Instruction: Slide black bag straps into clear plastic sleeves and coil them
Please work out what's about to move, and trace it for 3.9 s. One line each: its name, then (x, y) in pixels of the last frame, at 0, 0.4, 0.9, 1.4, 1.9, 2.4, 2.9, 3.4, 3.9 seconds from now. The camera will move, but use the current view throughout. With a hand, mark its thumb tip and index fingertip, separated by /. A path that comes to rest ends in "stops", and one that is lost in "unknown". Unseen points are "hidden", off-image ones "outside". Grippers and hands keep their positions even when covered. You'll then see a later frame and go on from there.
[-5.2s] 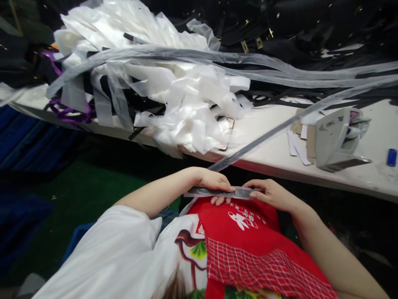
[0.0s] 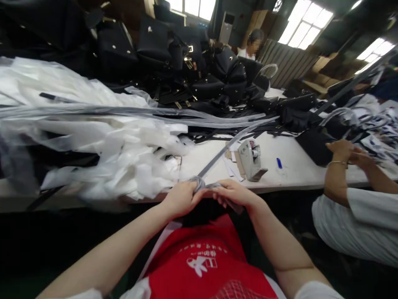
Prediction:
black strap in clear sleeve: (202, 185) (192, 197) (205, 221) (203, 236) (201, 234) (200, 233) (202, 232) (199, 236) (199, 235)
white paper strip: hidden hidden hidden hidden hidden hidden (231, 166) (203, 224) (203, 236)
left hand: (208, 192)/(199, 200) (194, 177)/(199, 199) (207, 204)/(210, 197) (208, 220)/(209, 228) (206, 218)/(206, 227) (204, 218)/(205, 226) (205, 218)/(205, 226) (202, 216)/(208, 221) (203, 215)/(208, 221)
right hand: (211, 189)/(216, 199) (202, 197)/(194, 197) (205, 220)/(205, 217) (213, 202)/(213, 203) (234, 169)/(234, 170) (237, 167)/(237, 170) (231, 170)/(233, 174) (215, 214)/(208, 215) (213, 232)/(205, 230)

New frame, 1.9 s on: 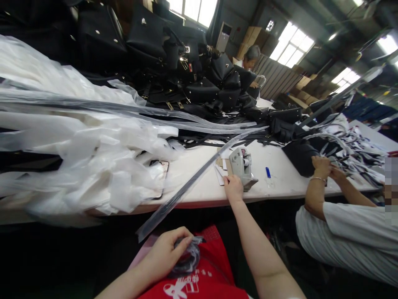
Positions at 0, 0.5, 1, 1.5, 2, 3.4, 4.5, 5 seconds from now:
black strap in clear sleeve: (185, 257) (185, 256) (186, 255) (183, 259) (183, 259) (183, 262) (189, 265) (191, 266)
white paper strip: hidden hidden (222, 174) (188, 246) (187, 263) (193, 253) (191, 242) (193, 247)
left hand: (192, 238)/(192, 248) (191, 238)/(190, 247) (191, 238)/(191, 246) (189, 234)/(195, 239) (189, 233)/(195, 239) (186, 238)/(192, 244) (190, 242)/(186, 255) (193, 251)/(190, 239)
right hand: (225, 178)/(225, 179) (229, 176)/(228, 179) (222, 179)/(224, 183) (203, 234)/(195, 235) (199, 257)/(190, 254) (196, 257)/(199, 256) (193, 240)/(191, 248) (190, 249)/(196, 248)

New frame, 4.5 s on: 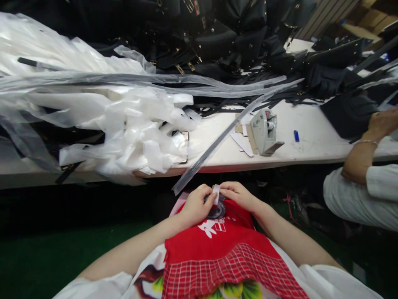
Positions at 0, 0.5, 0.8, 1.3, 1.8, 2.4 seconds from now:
black strap in clear sleeve: (216, 208) (217, 208) (207, 194) (220, 183) (222, 178) (221, 164)
white paper strip: (216, 193) (218, 196) (212, 194) (218, 184) (220, 180) (222, 166)
left hand: (215, 193)/(213, 201) (219, 198)/(215, 190) (218, 197)/(219, 190) (222, 181)/(219, 178) (226, 177)/(222, 175) (224, 168)/(222, 160)
right hand: (218, 191)/(217, 197) (216, 196)/(220, 197) (219, 203)/(210, 192) (287, 131)/(283, 135) (280, 148)/(277, 155) (227, 172)/(225, 180)

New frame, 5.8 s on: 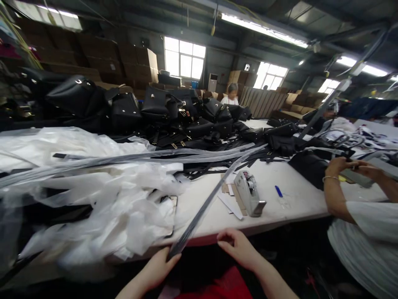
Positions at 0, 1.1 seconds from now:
black strap in clear sleeve: (211, 197) (180, 283)
left hand: (184, 254)/(179, 257) (127, 284)/outside
right hand: (222, 243)/(219, 241) (231, 282)/(235, 290)

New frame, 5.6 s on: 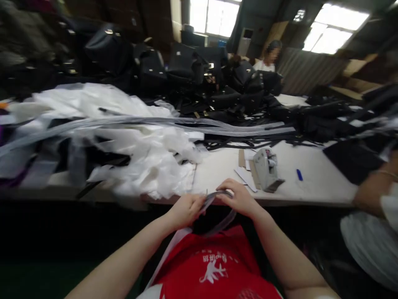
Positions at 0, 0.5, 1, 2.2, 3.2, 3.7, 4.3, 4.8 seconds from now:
black strap in clear sleeve: (215, 198) (223, 204) (231, 211) (219, 234) (208, 239) (206, 237) (201, 242) (205, 224)
white paper strip: (245, 178) (245, 178) (245, 178) (245, 178) (243, 173) (216, 208) (207, 233) (207, 230)

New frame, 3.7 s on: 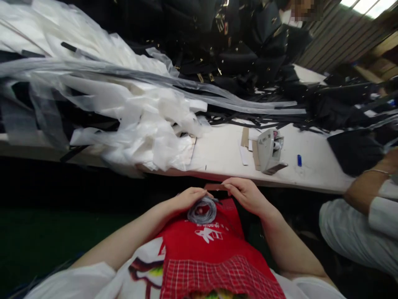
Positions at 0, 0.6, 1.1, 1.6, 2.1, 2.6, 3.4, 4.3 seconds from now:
black strap in clear sleeve: (202, 211) (197, 216) (202, 199) (205, 211) (207, 222) (206, 220) (210, 198) (229, 186)
white paper strip: (215, 186) (204, 209) (204, 205) (204, 202) (211, 201) (211, 203) (215, 192) (222, 188)
left hand: (210, 195)/(212, 202) (203, 196)/(207, 201) (202, 197)/(206, 202) unknown
right hand: (225, 186)/(220, 188) (212, 219)/(206, 217) (196, 211)/(198, 206) (209, 196)/(210, 197) (208, 196)/(213, 205) (212, 198)/(215, 209) (220, 207)/(216, 185) (282, 175)/(280, 181)

